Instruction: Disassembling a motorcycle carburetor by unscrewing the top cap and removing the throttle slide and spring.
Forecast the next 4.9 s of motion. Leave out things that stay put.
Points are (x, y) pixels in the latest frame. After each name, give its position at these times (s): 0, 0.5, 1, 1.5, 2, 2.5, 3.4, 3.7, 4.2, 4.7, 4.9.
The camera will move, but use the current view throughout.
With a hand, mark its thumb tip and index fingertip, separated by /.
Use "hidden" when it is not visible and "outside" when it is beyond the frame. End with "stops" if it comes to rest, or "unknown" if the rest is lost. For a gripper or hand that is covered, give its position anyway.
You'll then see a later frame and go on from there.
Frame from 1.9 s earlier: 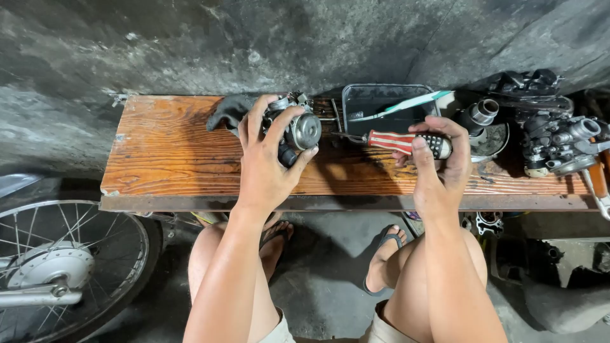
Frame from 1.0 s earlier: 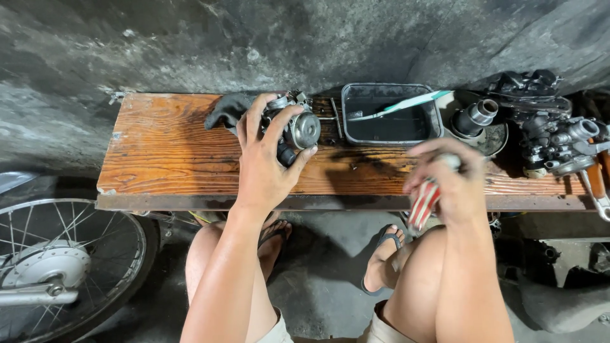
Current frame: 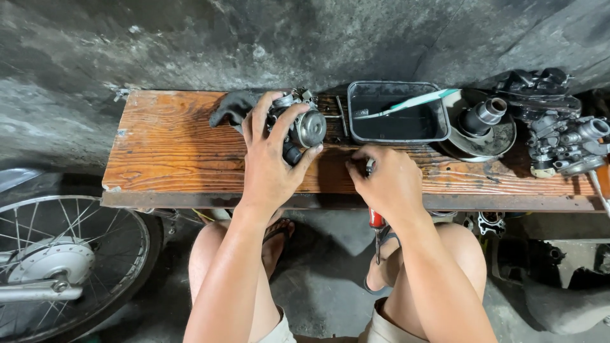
screwdriver with stars-and-stripes handle: (376, 215) (420, 173) (421, 177) (415, 171) (408, 172) stops
metal carburetor body: (292, 126) (288, 127) (281, 132) (258, 126) (252, 126) (238, 129) (227, 127) (235, 127) (264, 132) (297, 133) (298, 129)
round metal carburetor top cap: (312, 129) (308, 131) (292, 134) (261, 124) (259, 125) (252, 127) (249, 125) (259, 126) (291, 134) (319, 138) (338, 133)
left hand: (320, 145)/(307, 111) (315, 147)/(302, 113) (309, 149)/(280, 117) (281, 140)/(242, 108) (275, 142)/(235, 110) (263, 145)/(223, 114) (255, 144)/(215, 110) (264, 145)/(226, 109) (296, 149)/(268, 115) (324, 157)/(313, 117) (322, 157)/(311, 112)
right hand: (350, 164)/(354, 161) (441, 160)/(448, 151) (431, 179)/(440, 159) (420, 170)/(430, 159) (349, 165)/(346, 162) (341, 151)/(338, 146) (330, 113)/(339, 107) (328, 94)/(333, 99) (316, 134)/(313, 111) (315, 157)/(331, 122) (333, 152)/(345, 120)

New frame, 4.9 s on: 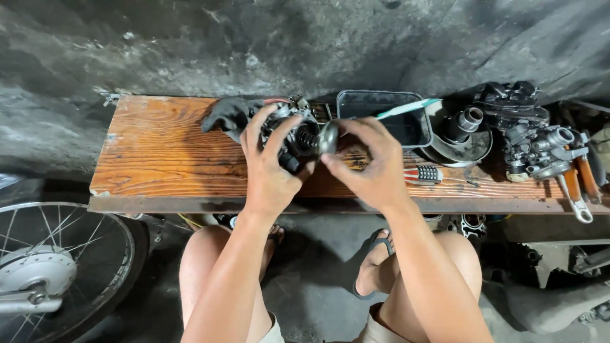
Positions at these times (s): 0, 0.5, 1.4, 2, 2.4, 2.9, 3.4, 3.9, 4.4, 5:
round metal carburetor top cap: (328, 139) (361, 131) stops
long coil spring: (309, 139) (325, 138) (327, 142) (355, 94) (345, 97) (345, 96) (343, 94) (342, 99) stops
left hand: (313, 162)/(302, 118) (311, 150)/(299, 115) (315, 150)/(298, 117) (315, 148)/(298, 117) (314, 150)/(296, 120) (314, 149)/(296, 117) (314, 149)/(296, 117) (314, 149)/(296, 117) (303, 152)/(295, 119) (308, 152)/(294, 116)
right hand: (324, 157)/(335, 126) (358, 148)/(364, 121) (331, 153)/(329, 134) (375, 110)/(374, 98) (375, 99)/(364, 92) (371, 105)/(367, 93) (372, 104)/(364, 87) (368, 108)/(362, 89) (301, 155)/(304, 145) (309, 136)/(309, 124)

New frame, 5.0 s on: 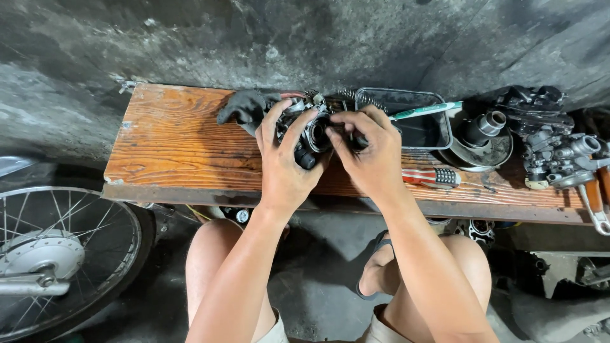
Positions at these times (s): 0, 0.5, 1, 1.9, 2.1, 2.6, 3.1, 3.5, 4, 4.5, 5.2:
metal carburetor body: (307, 131) (307, 131) (304, 131) (309, 131) (310, 132) (312, 133) (318, 131) (331, 133) (336, 137) (335, 138) (321, 136)
black throttle slide with diaphragm: (323, 131) (321, 132) (327, 133) (394, 132) (394, 132) (400, 132) stops
left hand: (327, 149)/(317, 111) (328, 151)/(317, 112) (329, 153)/(316, 113) (328, 149)/(317, 111) (329, 148)/(318, 112) (333, 148)/(316, 117) (330, 151)/(294, 104) (316, 146)/(297, 103) (304, 138)/(303, 102) (295, 137)/(302, 110) (347, 188)/(287, 113)
right hand: (330, 132)/(331, 120) (318, 132)/(321, 128) (319, 133)/(317, 136) (413, 124)/(405, 127) (410, 126)/(407, 126) (433, 157)/(430, 149) (419, 173)/(417, 153) (374, 175)/(380, 132) (343, 179)/(361, 112) (341, 155)/(351, 115) (348, 129)/(348, 118)

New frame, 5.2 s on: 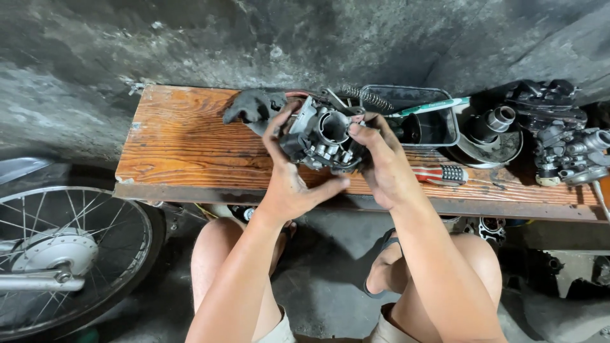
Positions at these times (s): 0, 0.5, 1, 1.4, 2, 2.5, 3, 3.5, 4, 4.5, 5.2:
screwdriver with stars-and-stripes handle: (425, 173) (425, 173) (425, 173) (421, 172) (424, 171) (423, 175) (432, 166) (413, 164) (406, 160) (404, 153) (403, 147)
metal carburetor body: (324, 133) (310, 134) (303, 129) (295, 126) (311, 130) (324, 130) stops
left hand: (351, 185)/(290, 111) (333, 165)/(284, 105) (326, 151)/(281, 107) (318, 147)/(291, 114) (310, 157)/(326, 125) (348, 161)/(342, 130) (354, 156)/(342, 137) (355, 159)/(338, 147) (351, 161)/(336, 151) (348, 159)/(337, 152) (344, 163)/(335, 149)
right hand: (351, 126)/(352, 116) (336, 128)/(335, 123) (363, 149)/(356, 132) (415, 176)/(414, 160) (438, 186)/(437, 163) (435, 189)/(440, 165) (445, 180)/(448, 158) (428, 170)/(425, 156) (423, 165)/(422, 150) (430, 148)/(424, 141) (430, 118)/(443, 125)

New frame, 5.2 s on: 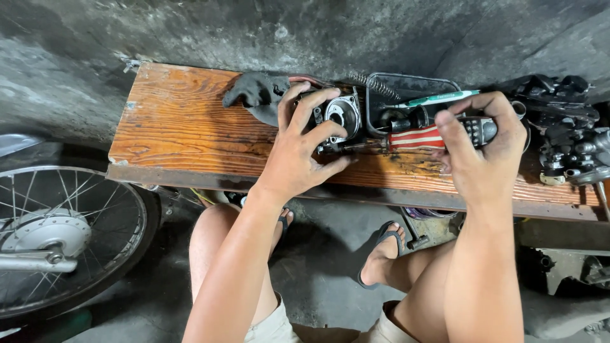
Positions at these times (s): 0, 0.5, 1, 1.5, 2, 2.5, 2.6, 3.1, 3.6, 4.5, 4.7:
screwdriver with stars-and-stripes handle: (416, 138) (415, 133) (417, 133) (419, 124) (420, 126) (419, 122) (419, 124) (421, 123) stops
left hand: (350, 153)/(342, 138) (351, 150)/(340, 136) (357, 146)/(339, 135) (351, 147)/(341, 134) (353, 146)/(340, 132) (361, 147)/(341, 132) (361, 148)/(340, 131) (360, 149)/(341, 133) (358, 147)/(342, 132) (360, 149)/(342, 131) (353, 148)/(342, 133)
right hand: (443, 109)/(456, 117) (443, 112)/(455, 118) (466, 119)/(467, 99) (478, 119)/(496, 97) (481, 121)/(497, 98) (481, 111)/(501, 89) (483, 123)/(491, 85) (486, 106)/(493, 82) (486, 119)/(490, 75) (460, 104)/(481, 62) (481, 96)/(485, 64)

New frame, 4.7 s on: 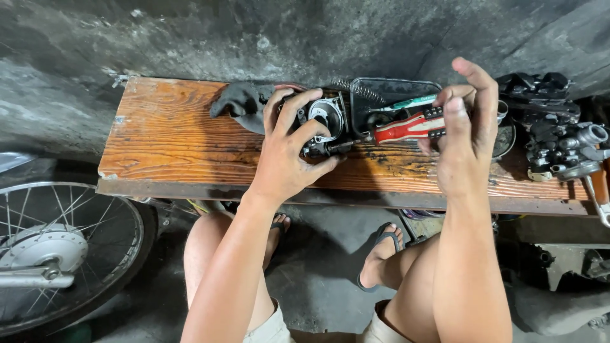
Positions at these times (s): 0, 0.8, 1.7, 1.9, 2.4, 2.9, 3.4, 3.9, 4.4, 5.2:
screwdriver with stars-and-stripes handle: (402, 129) (401, 125) (401, 129) (402, 129) (402, 129) (403, 125) (402, 127) (403, 126) (425, 114) (418, 109)
right hand: (453, 99)/(457, 67) (452, 97)/(450, 59) (449, 133)/(450, 70) (450, 100)/(449, 68) (441, 136)/(451, 70) (427, 114)/(435, 79) (431, 137)/(443, 79) (429, 129)/(437, 92) (459, 116)/(463, 91) (446, 113)/(455, 91)

